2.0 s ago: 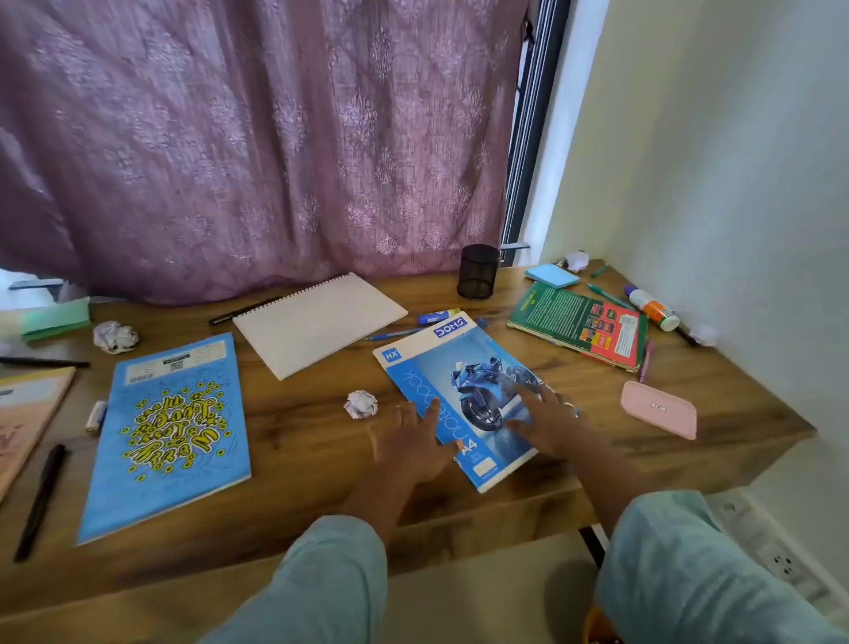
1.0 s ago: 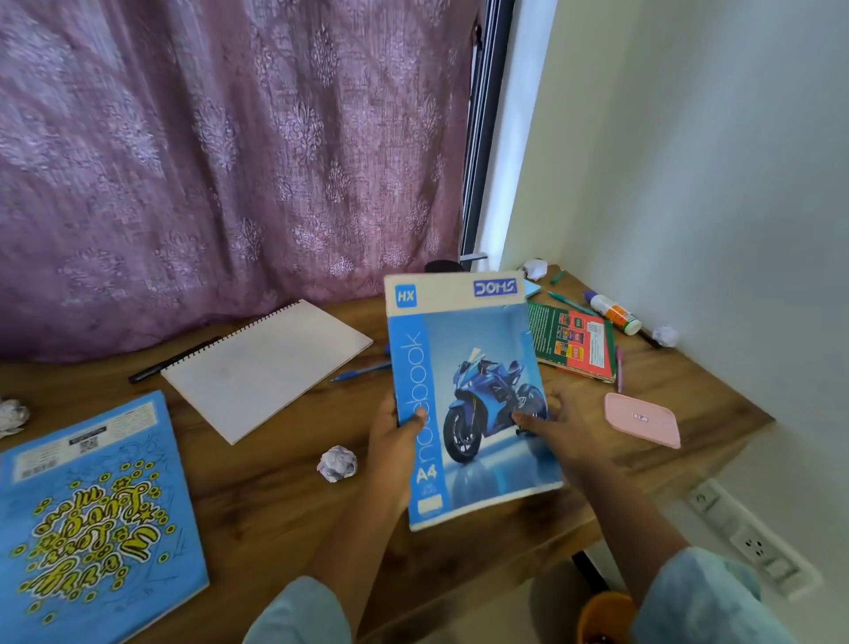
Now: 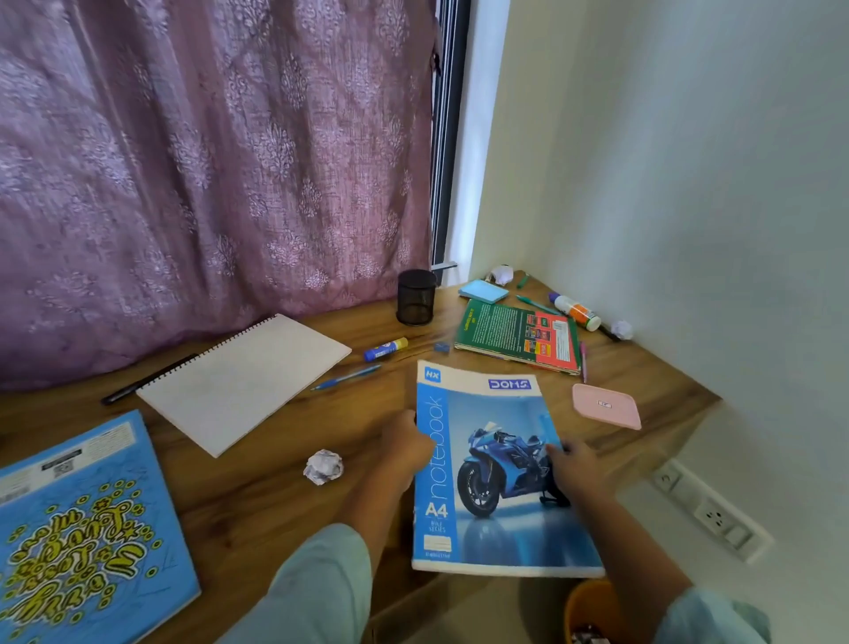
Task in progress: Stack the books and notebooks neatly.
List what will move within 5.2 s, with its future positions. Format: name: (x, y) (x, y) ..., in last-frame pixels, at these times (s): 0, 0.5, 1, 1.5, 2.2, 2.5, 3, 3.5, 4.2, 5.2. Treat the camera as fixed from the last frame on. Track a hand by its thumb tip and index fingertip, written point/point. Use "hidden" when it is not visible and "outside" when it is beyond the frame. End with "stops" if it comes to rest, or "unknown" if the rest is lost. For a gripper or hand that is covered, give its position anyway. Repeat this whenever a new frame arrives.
blue motorcycle-cover notebook: (494, 465) (474, 434) (455, 395) (455, 395) (455, 395) (455, 395) (455, 395) (455, 395) hidden hidden
white spiral notebook: (244, 380) (244, 380) (244, 380) (251, 371) (247, 311) (273, 243) (468, 371) (488, 431) (478, 435) (474, 432)
left hand: (432, 437)/(427, 423) (416, 418)/(415, 406) (285, 395)/(279, 384) (242, 409)/(218, 394) (241, 339)/(219, 345) (125, 232)/(220, 239) (412, 394)/(410, 352) (435, 451)/(415, 424) (425, 457)/(413, 432) (116, 598)/(77, 580)
right hand: (547, 447)/(543, 449) (518, 432)/(526, 399) (381, 371)/(376, 354) (311, 363)/(342, 344) (300, 275)/(297, 273) (353, 260)/(329, 253) (552, 360)/(526, 378) (536, 456)/(534, 437) (524, 458)/(531, 425) (228, 591)/(210, 556)

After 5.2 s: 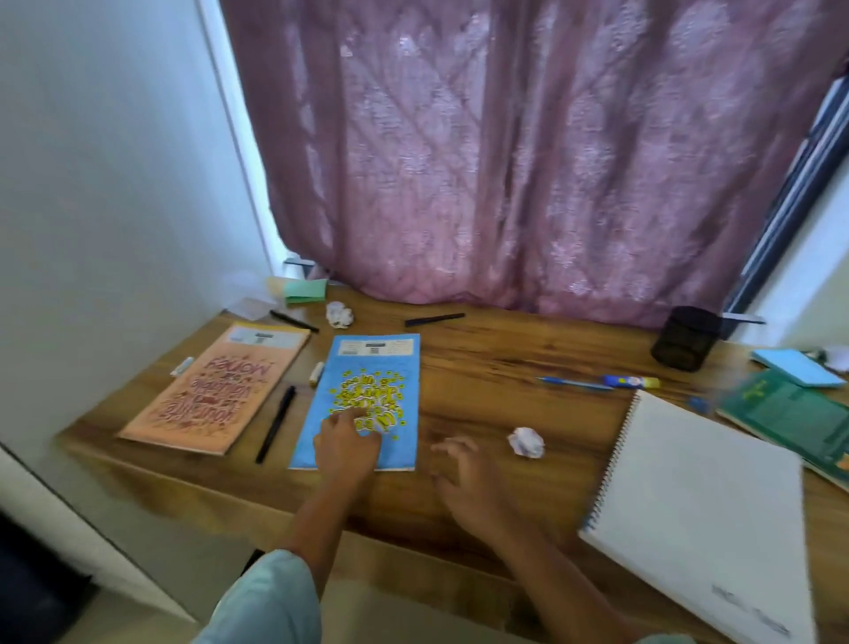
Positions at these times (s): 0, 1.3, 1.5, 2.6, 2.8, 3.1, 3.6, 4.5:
blue notebook with yellow lettering and skier cover: (365, 398) (472, 363) (498, 377) (682, 524) (683, 524) (682, 511) (698, 513) hidden
left hand: (377, 436)/(365, 413) (408, 305)/(416, 316) (420, 287)/(435, 306) (643, 612)/(625, 469) (639, 600)/(617, 467) (640, 579)/(618, 470) (583, 542)/(596, 476) (203, 411)/(175, 387)
right hand: (433, 476)/(431, 447) (507, 330)/(493, 326) (507, 361)/(508, 348) (754, 551)/(807, 538) (756, 543)/(813, 532) (700, 525)/(738, 518) (612, 486)/(632, 467) (229, 410)/(243, 396)

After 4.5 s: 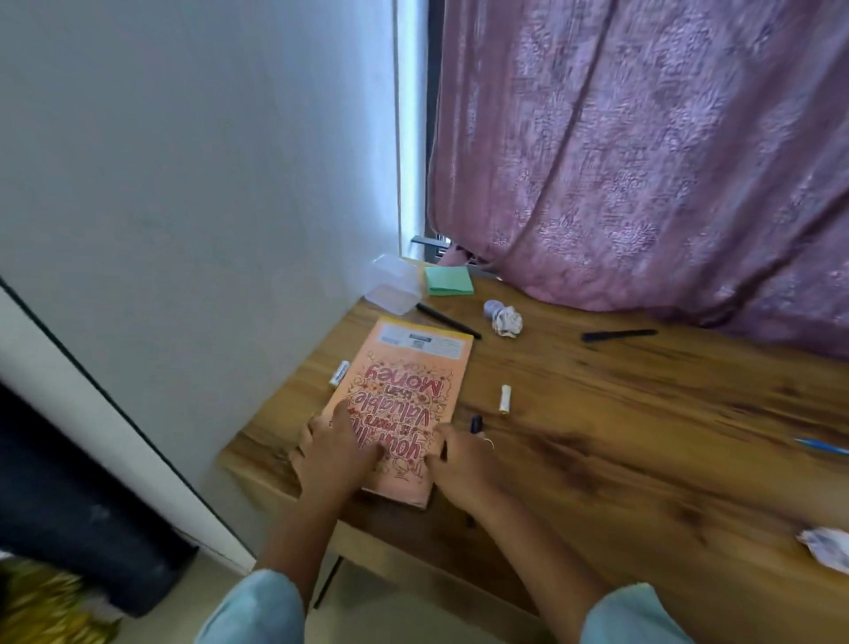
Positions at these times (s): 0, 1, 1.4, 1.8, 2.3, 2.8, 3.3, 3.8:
orange notebook with sunset car cover: (401, 405) (723, 284) outside outside outside outside outside outside
left hand: (381, 439)/(343, 402) (580, 320)/(617, 300) (788, 429)/outside outside outside outside outside outside
right hand: (426, 450)/(430, 427) (839, 321)/(747, 311) outside outside outside outside outside outside

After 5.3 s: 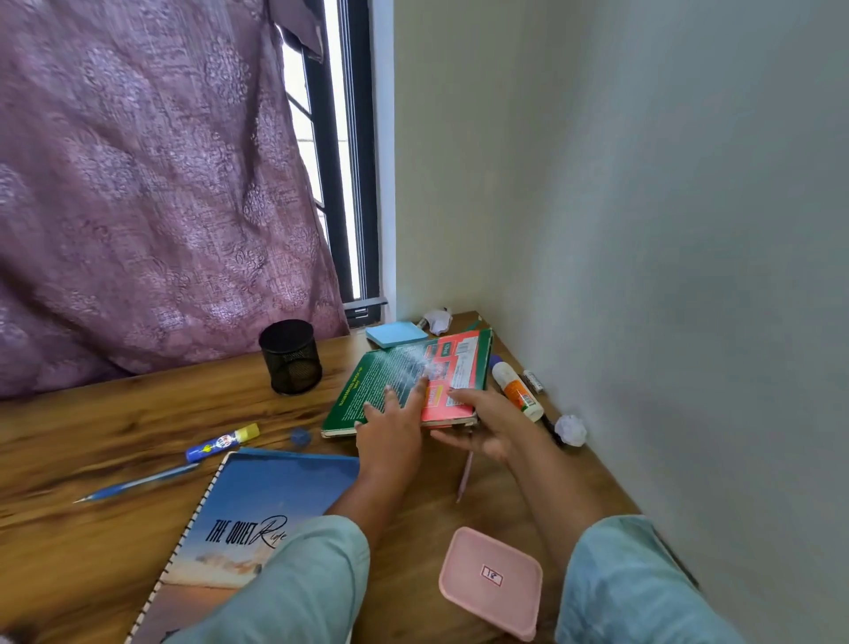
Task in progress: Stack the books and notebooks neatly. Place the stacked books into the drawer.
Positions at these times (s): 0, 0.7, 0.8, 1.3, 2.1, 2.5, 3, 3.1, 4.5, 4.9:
green and red Book of Why: (411, 382) (361, 424) (342, 446) (263, 564) outside outside outside outside outside outside
left hand: (417, 421)/(421, 372) (319, 427)/(334, 418) (283, 466)/(301, 454) (172, 554)/(193, 551) outside outside outside outside outside outside
right hand: (444, 398)/(448, 390) (402, 486)/(377, 441) (383, 525)/(387, 432) (304, 608)/(326, 559) outside/(288, 642) outside outside outside outside outside

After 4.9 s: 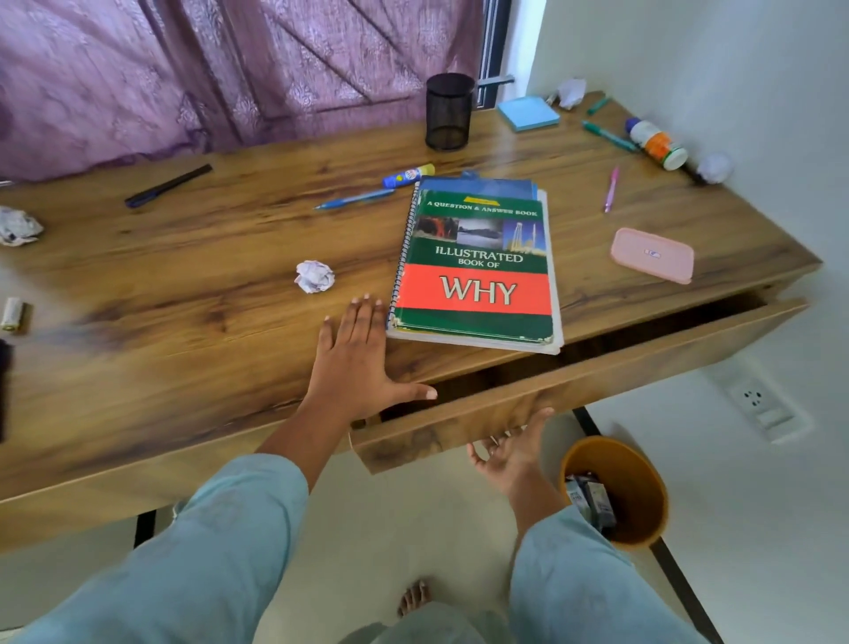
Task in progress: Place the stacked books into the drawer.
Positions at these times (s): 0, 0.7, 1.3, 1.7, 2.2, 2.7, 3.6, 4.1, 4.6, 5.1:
white spiral notebook: hidden hidden hidden hidden hidden hidden hidden (522, 297) (569, 350) (699, 296)
orange notebook with sunset car cover: (478, 187) (478, 187) (478, 187) (478, 187) (478, 187) (479, 187) (543, 109) (601, 270) (610, 315) (712, 245)
green and red Book of Why: (478, 263) (478, 263) (478, 263) (478, 263) (478, 263) (478, 263) (536, 265) (610, 382) (641, 420) (734, 391)
wooden desk drawer: (590, 374) (593, 418) (645, 504) (645, 505) (650, 479) stops
left hand: (435, 387)/(379, 297) (511, 523)/(484, 450) outside/(549, 632) outside/(539, 632) (508, 556)/(512, 517) (441, 301)/(406, 288) (496, 339)/(459, 296) (583, 362)/(516, 301) (629, 418)/(552, 357) (722, 371)/(650, 314)
right hand: (546, 404)/(498, 414) (567, 458)/(562, 453) (640, 611)/(628, 594) (650, 630)/(637, 607) (580, 522)/(579, 515) (536, 317)/(551, 325) (592, 368)/(583, 327) (655, 402)/(659, 353) (686, 434)/(694, 374) (818, 393)/(844, 349)

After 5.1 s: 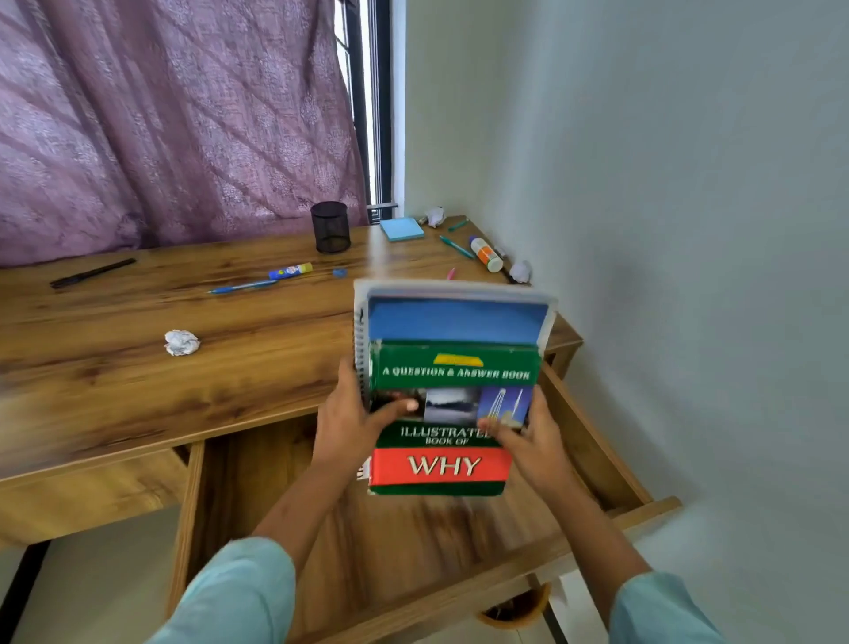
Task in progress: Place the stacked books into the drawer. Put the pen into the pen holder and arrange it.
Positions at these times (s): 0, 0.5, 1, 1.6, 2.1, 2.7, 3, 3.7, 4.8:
white spiral notebook: (362, 345) (446, 538) (443, 534) (436, 417) (445, 437) (451, 462) (437, 464) (437, 464) hidden
orange notebook with sunset car cover: (456, 321) (489, 393) (462, 395) (471, 386) (476, 385) (476, 385) (476, 385) (476, 385) hidden
green and red Book of Why: (446, 422) (534, 485) (503, 474) (510, 466) (523, 459) (522, 457) (523, 457) (523, 457) hidden
left hand: (413, 402)/(372, 363) (470, 428)/(460, 445) (453, 457)/(437, 458) (473, 482)/(437, 445) (471, 495)/(459, 459) (461, 553)/(482, 536) (430, 543)/(437, 522) (194, 515)/(208, 499) outside
right hand: (482, 418)/(503, 388) (558, 434)/(559, 463) (520, 447)/(527, 446) (536, 455)/(542, 426) (467, 489)/(463, 435) (501, 534)/(476, 463) (468, 515)/(450, 462) (217, 550)/(218, 473) outside

